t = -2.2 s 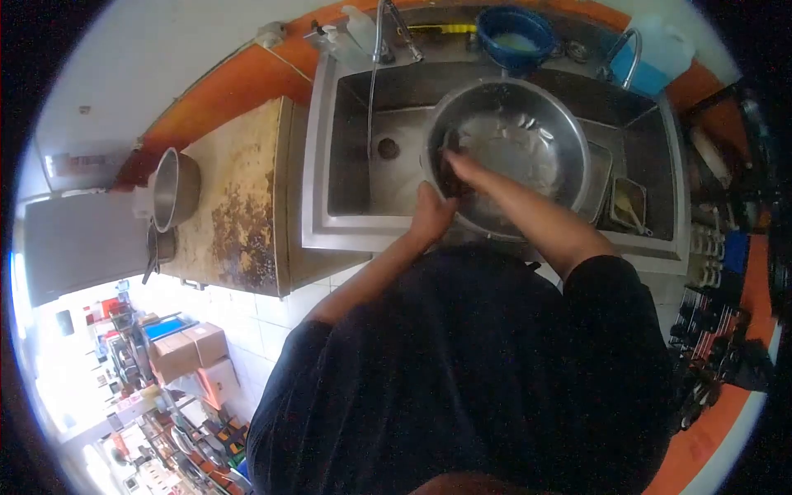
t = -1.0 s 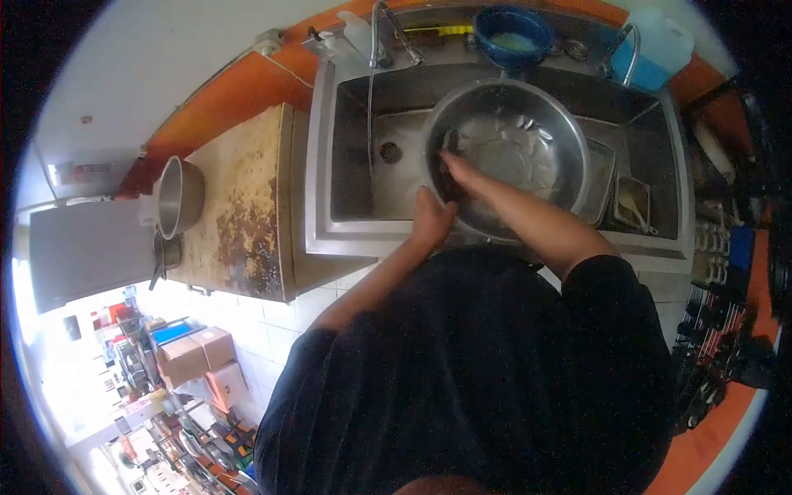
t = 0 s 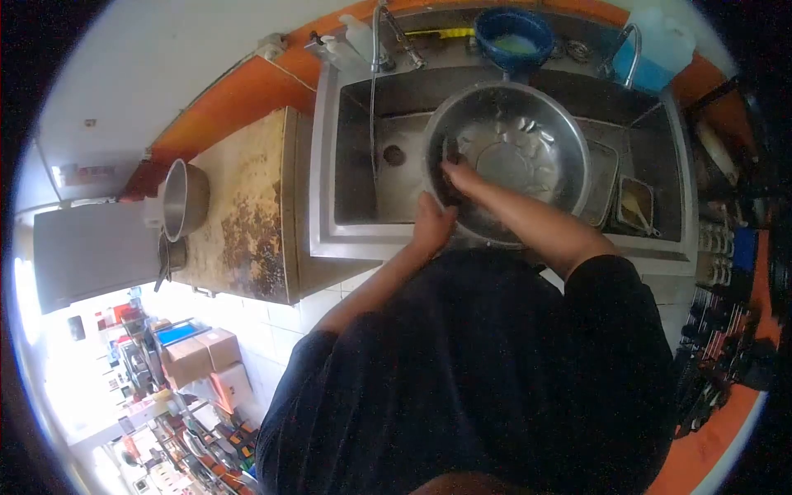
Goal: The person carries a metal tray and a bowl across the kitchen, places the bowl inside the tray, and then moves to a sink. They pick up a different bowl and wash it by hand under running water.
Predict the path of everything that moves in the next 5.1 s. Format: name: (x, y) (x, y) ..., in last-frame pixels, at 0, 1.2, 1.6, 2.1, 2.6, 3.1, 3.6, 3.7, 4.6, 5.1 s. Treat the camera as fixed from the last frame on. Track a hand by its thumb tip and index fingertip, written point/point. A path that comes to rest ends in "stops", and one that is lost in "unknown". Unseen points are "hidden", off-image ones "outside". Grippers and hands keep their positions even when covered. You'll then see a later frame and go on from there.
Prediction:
large stainless steel bowl: (507, 162) (507, 159) (508, 156) (508, 158) (507, 158) (510, 157) (510, 157) (505, 156) (437, 146) (402, 148)
yellow sponge with dark scouring side: (448, 177) (430, 124) (429, 120) (426, 130) (425, 131) (423, 149) (427, 147) (440, 126) (414, 199) (405, 189)
left hand: (453, 205)/(435, 195) (450, 193)/(432, 171) (454, 189)/(432, 171) (453, 192)/(432, 175) (452, 188)/(430, 170) (452, 186)/(431, 164) (449, 183)/(434, 165) (443, 179)/(430, 164) (381, 170)/(380, 162) (368, 164)/(363, 158)
right hand: (438, 157)/(446, 153) (433, 137)/(441, 104) (432, 137)/(439, 103) (430, 139)/(437, 111) (430, 145)/(434, 118) (431, 164)/(432, 130) (434, 158)/(436, 129) (439, 144)/(449, 122) (423, 203)/(419, 190) (408, 201)/(394, 176)

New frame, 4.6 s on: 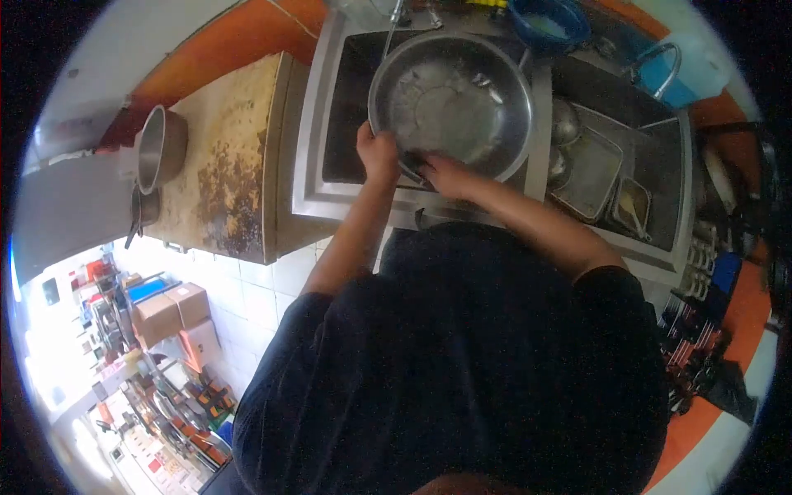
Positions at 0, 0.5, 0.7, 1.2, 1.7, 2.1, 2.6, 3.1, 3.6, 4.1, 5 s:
large stainless steel bowl: (450, 111) (412, 108) (409, 102) (397, 80) (392, 80) (404, 82) (402, 83) (378, 75) (374, 76) (370, 75) (377, 80)
yellow sponge with dark scouring side: (417, 163) (410, 152) (413, 142) (390, 110) (379, 93) (392, 92) (387, 92) (403, 122) (384, 124) (382, 123) (393, 127)
left hand: (385, 128)/(385, 119) (370, 120)/(366, 112) (366, 110)/(366, 102) (362, 74)/(365, 67) (377, 54)/(379, 51) (394, 54)/(396, 53) (394, 51)/(393, 52) (350, 43)/(351, 38) stops
right hand: (427, 169)/(422, 155) (411, 165)/(399, 137) (409, 154)/(402, 129) (382, 120)/(384, 97) (367, 98)/(379, 85) (380, 101)/(391, 83) (370, 95)/(384, 83) (391, 128)/(411, 108) (368, 134)/(397, 108) (363, 132)/(392, 110) (379, 137)/(401, 113)

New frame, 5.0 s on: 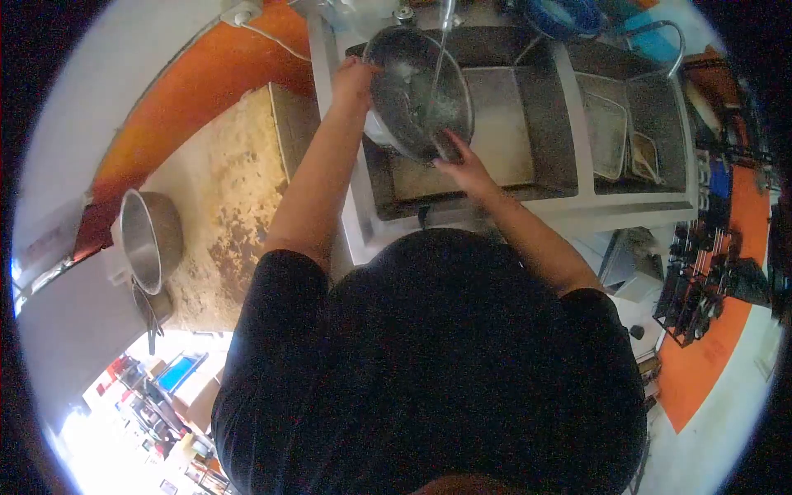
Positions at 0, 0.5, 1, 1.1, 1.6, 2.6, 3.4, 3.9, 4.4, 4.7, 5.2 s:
large stainless steel bowl: (418, 97) (420, 103) (407, 109) (404, 110) (431, 116) (432, 131) (425, 138) (429, 140) (442, 134) (442, 139) (431, 145)
yellow sponge with dark scouring side: (447, 146) (455, 142) (445, 139) (443, 133) (426, 132) (445, 108) (438, 121) (443, 108) (460, 87) (435, 93) (432, 87)
left hand: (372, 61)/(369, 56) (384, 72)/(379, 68) (387, 74)/(384, 69) (391, 78)/(387, 69) (418, 101)/(423, 96) (425, 131)/(426, 117) (423, 156)/(425, 132) (414, 139)/(421, 121) (447, 116)/(437, 107) (438, 133)/(439, 115) (429, 147)/(434, 120)
right hand: (437, 160)/(448, 128) (445, 154)/(451, 130) (441, 159)/(438, 138) (437, 151)/(437, 136) (421, 140)/(430, 131) (449, 118)/(445, 88) (435, 120)/(443, 86) (439, 114)/(445, 89) (457, 92)/(468, 76) (435, 95)/(433, 94) (446, 79)/(417, 74)

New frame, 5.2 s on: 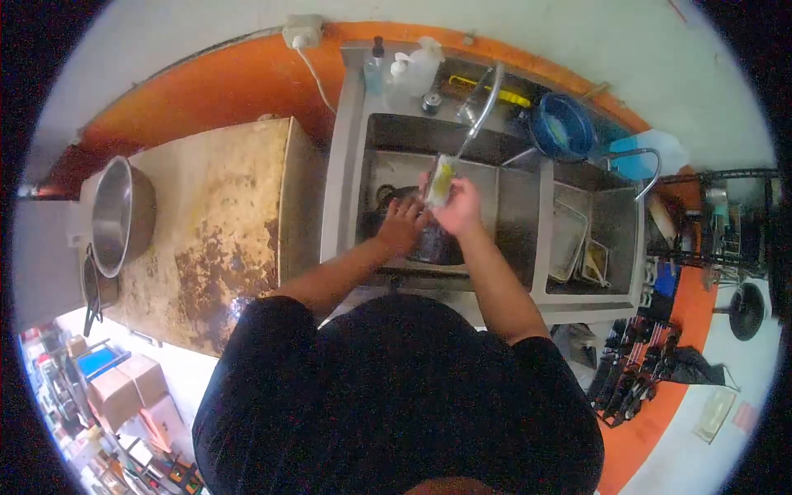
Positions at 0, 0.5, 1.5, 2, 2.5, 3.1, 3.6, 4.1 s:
large stainless steel bowl: (418, 228) (423, 229) (428, 227) (430, 227) (439, 223) (431, 210) (445, 209) (423, 207)
yellow sponge with dark scouring side: (441, 181) (446, 185) (453, 164) (459, 160) (477, 177) (551, 227) (553, 228) (551, 235)
left hand: (416, 229)/(427, 206) (415, 231)/(429, 206) (418, 229)/(434, 210) (432, 215)/(444, 200) (443, 201)/(445, 193) (393, 185)/(394, 175) (378, 209)/(378, 213) (369, 204)/(366, 190)
right hand: (455, 178)/(432, 165) (464, 170)/(442, 165) (467, 153)/(453, 147) (463, 151)/(463, 142) (482, 153)/(486, 149) (547, 221)/(563, 215) (548, 220)/(567, 214) (478, 228)/(483, 223)

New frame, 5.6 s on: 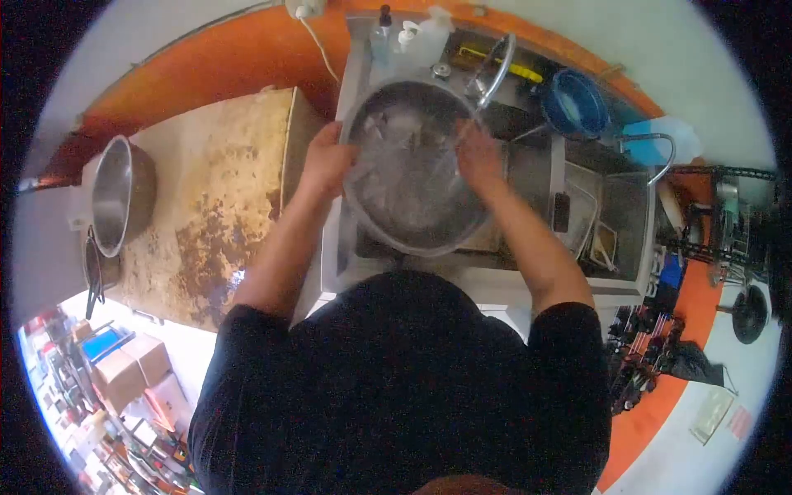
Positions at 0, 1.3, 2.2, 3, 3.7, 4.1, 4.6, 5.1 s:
large stainless steel bowl: (418, 166) (447, 187) (445, 169) (466, 197) (448, 201) stops
left hand: (356, 150)/(360, 125) (391, 175)/(396, 154) (390, 165)/(394, 139) (420, 195)/(423, 152) (418, 205)/(414, 155) (413, 211)/(407, 158) stops
right hand: (459, 151)/(461, 139) (464, 141)/(478, 108) (452, 158)/(452, 142) (460, 131)/(480, 108) (472, 126)/(472, 127) stops

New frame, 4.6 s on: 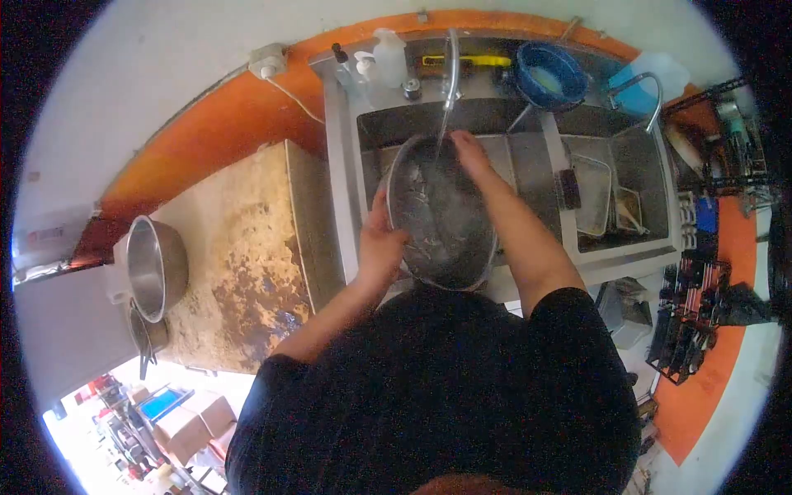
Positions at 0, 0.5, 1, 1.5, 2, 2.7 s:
right hand: (449, 130)/(448, 132) (447, 128)/(449, 130) (428, 130)/(429, 128) (438, 131)/(436, 127) (412, 153)/(411, 136) (467, 209)/(476, 209)

